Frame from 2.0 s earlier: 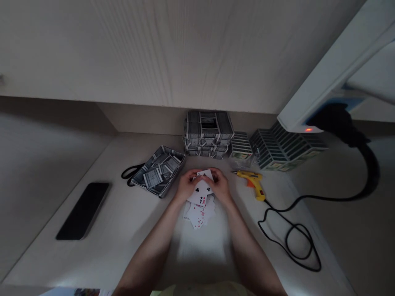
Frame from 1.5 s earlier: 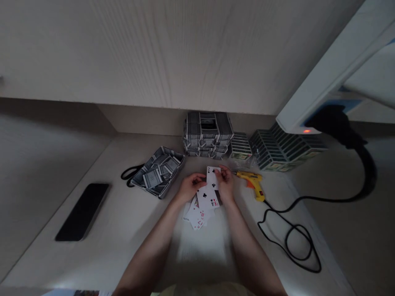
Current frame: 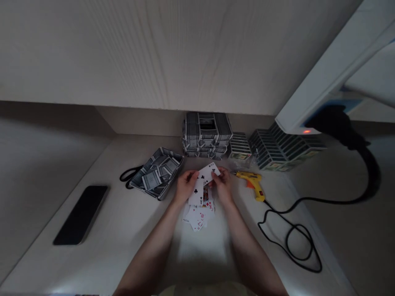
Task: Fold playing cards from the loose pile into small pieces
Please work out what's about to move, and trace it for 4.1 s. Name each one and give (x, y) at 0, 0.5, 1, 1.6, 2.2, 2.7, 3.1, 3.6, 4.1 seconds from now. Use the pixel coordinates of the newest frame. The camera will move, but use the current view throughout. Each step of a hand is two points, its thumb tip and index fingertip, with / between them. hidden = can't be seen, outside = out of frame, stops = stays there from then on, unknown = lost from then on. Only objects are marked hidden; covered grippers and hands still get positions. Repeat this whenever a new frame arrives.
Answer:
ace of clubs playing card: (196, 192) (195, 189) (195, 187) (200, 182) (203, 175) (204, 175) (204, 176) (205, 173) (205, 172)
left hand: (198, 173)/(199, 174) (192, 170)/(193, 174) (185, 169)/(190, 173) (195, 175)/(195, 171) (197, 173)/(194, 168) (199, 173)/(196, 169) (200, 174)/(196, 169) (200, 174)/(197, 172) (200, 173)/(200, 175)
right hand: (213, 173)/(217, 169) (204, 181)/(206, 179) (200, 183)/(199, 189) (201, 182)/(199, 180) (209, 173)/(206, 176) stops

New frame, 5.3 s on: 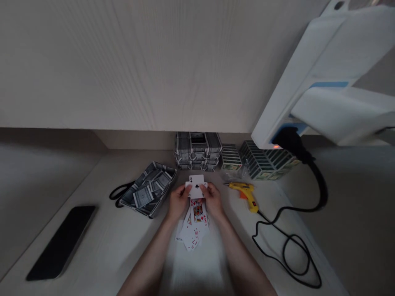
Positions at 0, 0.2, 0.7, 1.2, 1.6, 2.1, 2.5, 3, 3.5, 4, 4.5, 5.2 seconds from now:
left hand: (192, 188)/(194, 190) (193, 187)/(194, 189) (191, 186)/(190, 183) (191, 184)/(192, 187) (191, 184)/(192, 186) (191, 184)/(191, 187) (191, 184)/(191, 187) (189, 184)/(189, 189) (194, 189)/(194, 190) (195, 187)/(193, 191) (190, 185)/(191, 195) (191, 184)/(189, 198)
right hand: (202, 186)/(201, 189) (204, 183)/(202, 189) (202, 183)/(201, 186) (201, 185)/(201, 183) (199, 187)/(200, 183) (198, 187)/(199, 184) (198, 187)/(199, 185) (200, 185)/(201, 185) (198, 187)/(199, 186) (198, 187)/(200, 187) (195, 190)/(199, 191) (197, 187)/(198, 188)

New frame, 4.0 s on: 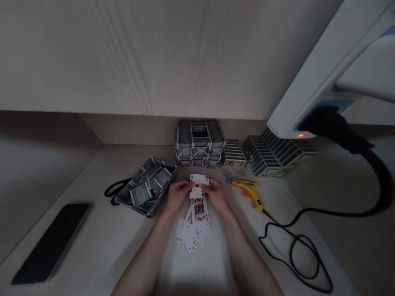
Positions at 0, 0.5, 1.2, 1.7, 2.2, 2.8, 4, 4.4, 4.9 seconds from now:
ace of clubs playing card: (197, 186) (195, 188) (196, 187) (197, 185) (197, 183) (196, 182) (203, 183) stops
left hand: (196, 184)/(194, 188) (191, 181)/(192, 192) (192, 181)/(189, 195) (196, 183)/(192, 195) (194, 182)/(190, 193) (193, 181)/(191, 192) (202, 191)/(201, 194) (199, 189)/(198, 192) (197, 188)/(197, 188)

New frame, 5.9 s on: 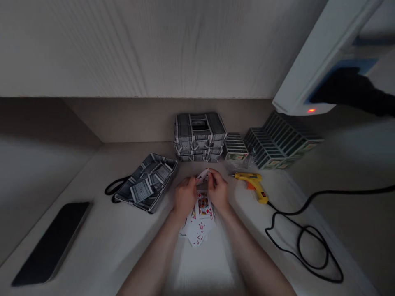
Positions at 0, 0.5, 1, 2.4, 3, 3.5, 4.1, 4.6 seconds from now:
left hand: (193, 185)/(197, 184) (194, 184)/(199, 183) (200, 188)/(207, 185) (197, 181)/(198, 186) (199, 181)/(199, 188) (200, 182)/(201, 187) stops
right hand: (210, 176)/(206, 171) (210, 176)/(206, 172) (212, 176)/(209, 171) (207, 177)/(204, 172) (208, 177)/(205, 174) (208, 178)/(206, 179) (210, 170)/(197, 175) unknown

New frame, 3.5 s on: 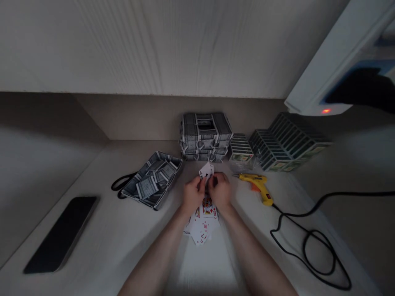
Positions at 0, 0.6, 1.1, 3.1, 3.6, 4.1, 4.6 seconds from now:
two of clubs playing card: (207, 172) (211, 179) (208, 180) (201, 177) (199, 179) (202, 181) (202, 181)
ace of clubs playing card: (206, 171) (208, 178) (207, 180) (199, 177) (198, 179) (202, 181) (202, 181)
right hand: (212, 177)/(211, 178) (215, 169)/(202, 174) unknown

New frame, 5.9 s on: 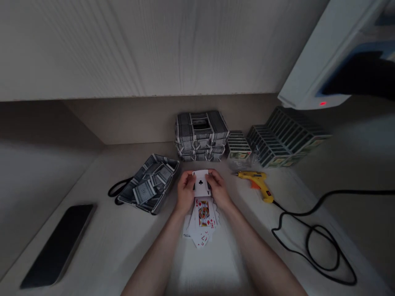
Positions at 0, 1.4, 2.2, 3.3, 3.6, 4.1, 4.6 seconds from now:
left hand: (196, 176)/(196, 177) (193, 180)/(199, 181) (193, 176)/(198, 178) (198, 179)/(199, 182) (201, 183)/(203, 180) (199, 178)/(201, 182) (200, 181)/(199, 183)
right hand: (206, 176)/(204, 176) (206, 181)/(206, 179) (203, 175)/(202, 181) (200, 180)/(200, 183) (202, 180)/(203, 182) (200, 180)/(201, 183) (201, 183)/(201, 185)

